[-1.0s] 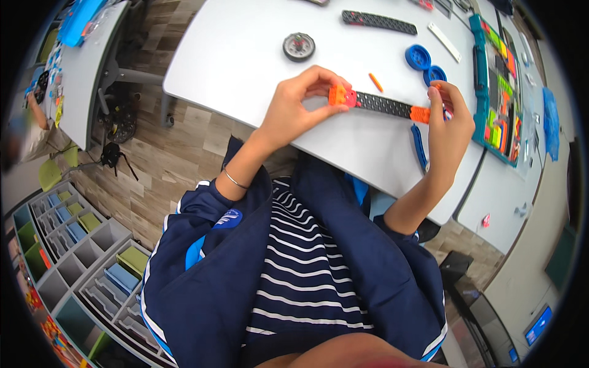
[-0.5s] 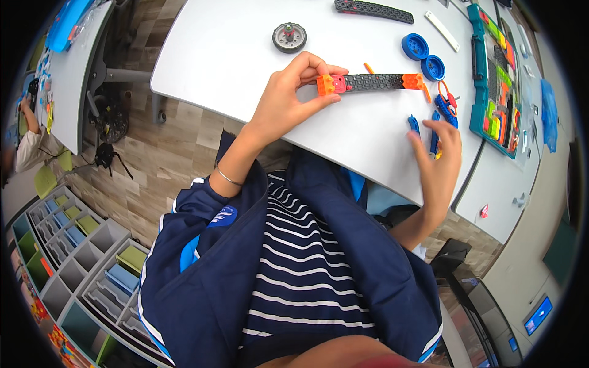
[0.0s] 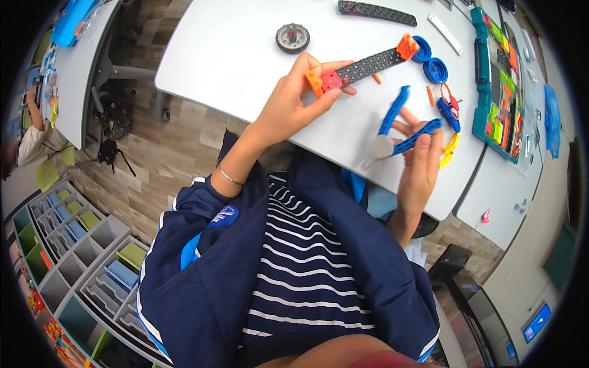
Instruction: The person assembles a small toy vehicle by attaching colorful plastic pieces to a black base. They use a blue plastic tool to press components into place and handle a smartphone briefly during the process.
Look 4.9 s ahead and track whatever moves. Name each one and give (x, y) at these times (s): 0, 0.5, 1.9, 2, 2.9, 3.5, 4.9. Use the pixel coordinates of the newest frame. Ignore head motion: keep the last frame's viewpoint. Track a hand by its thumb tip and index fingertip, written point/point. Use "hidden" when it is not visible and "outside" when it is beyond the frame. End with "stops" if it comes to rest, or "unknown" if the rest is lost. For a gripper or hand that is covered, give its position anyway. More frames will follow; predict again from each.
black perforated beam with orange and red ends: (367, 66) (367, 78) (353, 73) (353, 73) (359, 76) (359, 77) (362, 91)
blue plastic pliers: (396, 133) (379, 119) (414, 137) stops
yellow plastic piece with red pins: (445, 160) (445, 160) (445, 160) (445, 160) (448, 157) (390, 117) (457, 148)
left hand: (337, 91)/(316, 83) (339, 97)/(327, 89) (327, 93)/(334, 65) (328, 93)/(335, 65) (337, 93)/(343, 66) (337, 93)/(340, 62) (335, 94)/(335, 71)
right hand: (425, 131)/(412, 120) (357, 114)/(369, 95) (448, 140)/(464, 144) (447, 142)/(461, 146) (448, 156)/(456, 148) (386, 124)/(388, 106) (461, 143)/(460, 148)

